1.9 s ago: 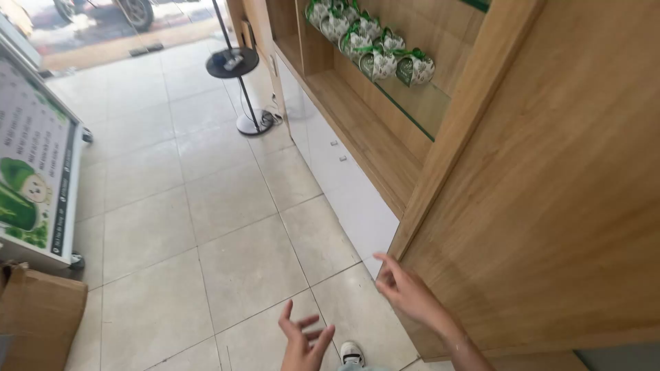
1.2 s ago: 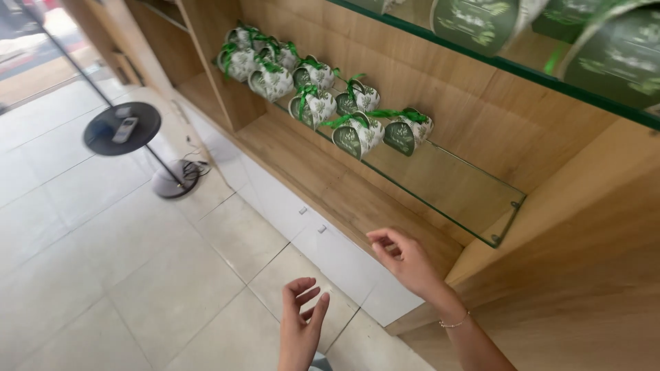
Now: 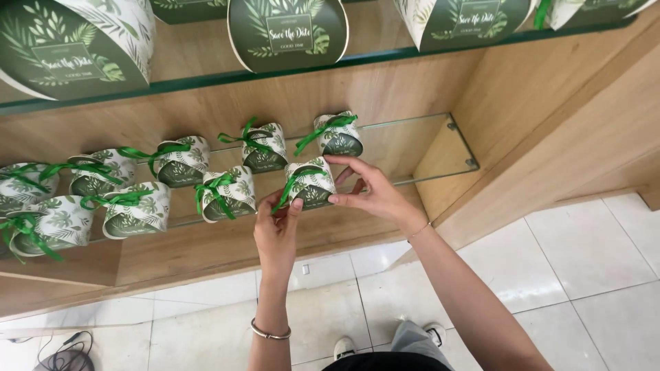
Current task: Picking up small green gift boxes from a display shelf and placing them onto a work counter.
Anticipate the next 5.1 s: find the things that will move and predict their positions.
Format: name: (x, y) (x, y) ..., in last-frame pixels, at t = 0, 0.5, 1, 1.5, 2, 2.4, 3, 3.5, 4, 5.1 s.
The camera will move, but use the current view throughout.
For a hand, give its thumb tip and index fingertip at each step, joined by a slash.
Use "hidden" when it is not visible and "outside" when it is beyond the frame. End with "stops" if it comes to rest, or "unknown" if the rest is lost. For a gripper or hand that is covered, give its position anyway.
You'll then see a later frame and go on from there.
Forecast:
small green gift box with ribbon: (310, 184) (394, 231) (602, 310) outside outside outside outside outside outside outside
left hand: (297, 201)/(286, 192) (373, 248)/(362, 215) (622, 317)/(597, 276) outside outside outside outside outside outside outside
right hand: (330, 203)/(325, 160) (425, 230)/(417, 218) (642, 327)/(639, 289) outside outside outside outside outside outside outside

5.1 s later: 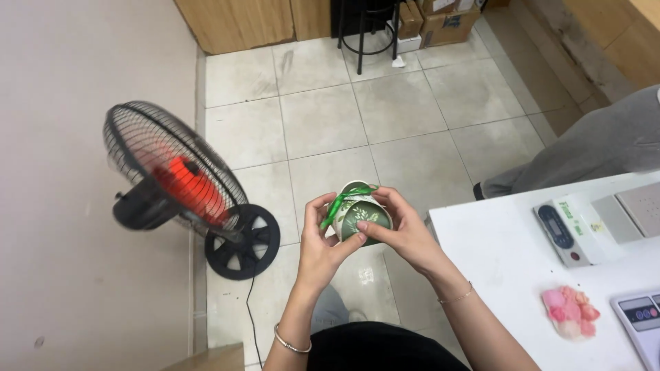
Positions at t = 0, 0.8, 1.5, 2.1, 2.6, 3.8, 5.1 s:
small green gift box with ribbon: (361, 216) (377, 35) outside outside outside outside hidden
left hand: (363, 234)/(336, 196) (374, 38)/(371, 22) outside outside outside outside outside
right hand: (361, 226)/(364, 194) (378, 39)/(387, 29) outside outside outside outside outside

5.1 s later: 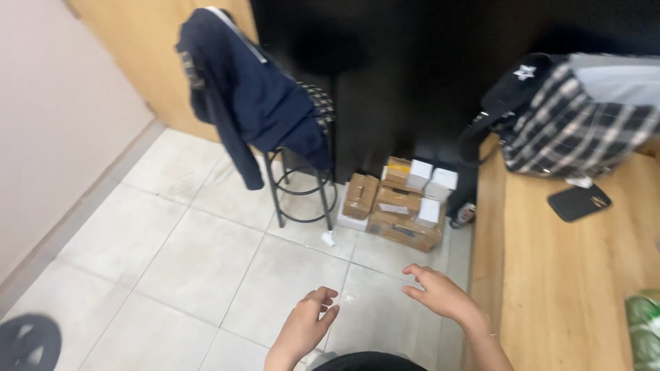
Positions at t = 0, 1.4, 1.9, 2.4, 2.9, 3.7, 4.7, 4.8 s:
left hand: (337, 306)/(335, 298) outside outside outside unknown
right hand: (404, 289)/(405, 273) outside outside outside outside unknown

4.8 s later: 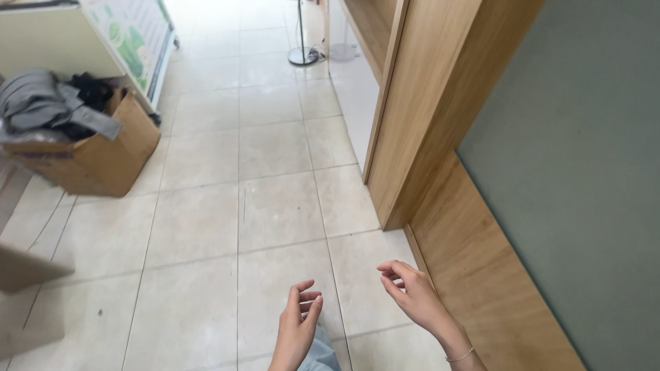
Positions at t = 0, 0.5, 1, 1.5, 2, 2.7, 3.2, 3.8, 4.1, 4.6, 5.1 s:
small green gift box with ribbon: hidden hidden outside outside outside outside outside outside (377, 28) (318, 87) (291, 152)
left hand: (318, 297)/(312, 283) (293, 149)/(296, 152) (295, 82)/(296, 85) (318, 38)/(320, 41) outside outside outside outside outside/(392, 7) (317, 39)/(334, 70) (298, 113)/(309, 147)
right hand: (383, 277)/(379, 270) (343, 150)/(342, 150) (332, 77)/(332, 80) (343, 24)/(342, 26) outside outside outside outside (382, 7)/(388, 13) (309, 62)/(322, 74) (277, 126)/(292, 140)

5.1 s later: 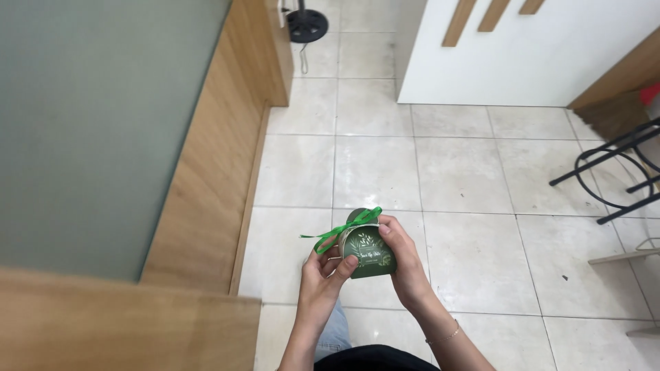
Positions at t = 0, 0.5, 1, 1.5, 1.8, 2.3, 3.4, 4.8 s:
small green gift box with ribbon: (366, 246) (366, 114) (363, 44) outside outside outside outside outside
left hand: (354, 257)/(344, 235) (349, 97)/(346, 94) (353, 14)/(347, 16) outside outside outside outside outside
right hand: (385, 227)/(366, 224) (376, 76)/(366, 78) outside outside outside outside outside outside

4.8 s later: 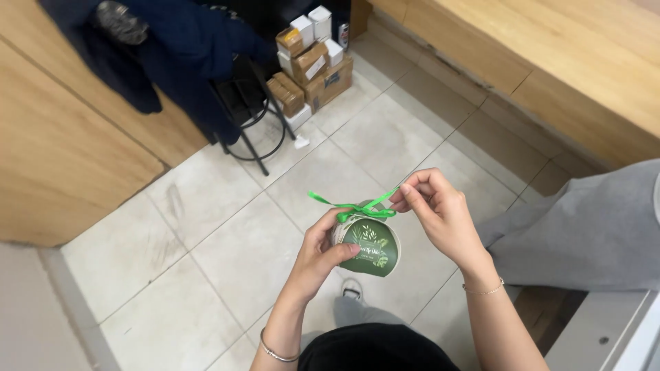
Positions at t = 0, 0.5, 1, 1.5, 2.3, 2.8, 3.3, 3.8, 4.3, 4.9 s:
small green gift box with ribbon: (367, 242) (401, 125) (410, 24) outside outside outside outside outside outside outside
left hand: (357, 248)/(358, 213) (390, 102)/(393, 104) outside/(406, 9) outside outside outside outside outside outside (462, 28)/(450, 30)
right hand: (405, 188)/(404, 189) (422, 113)/(425, 100) (433, 12)/(444, 5) outside outside outside outside outside outside outside

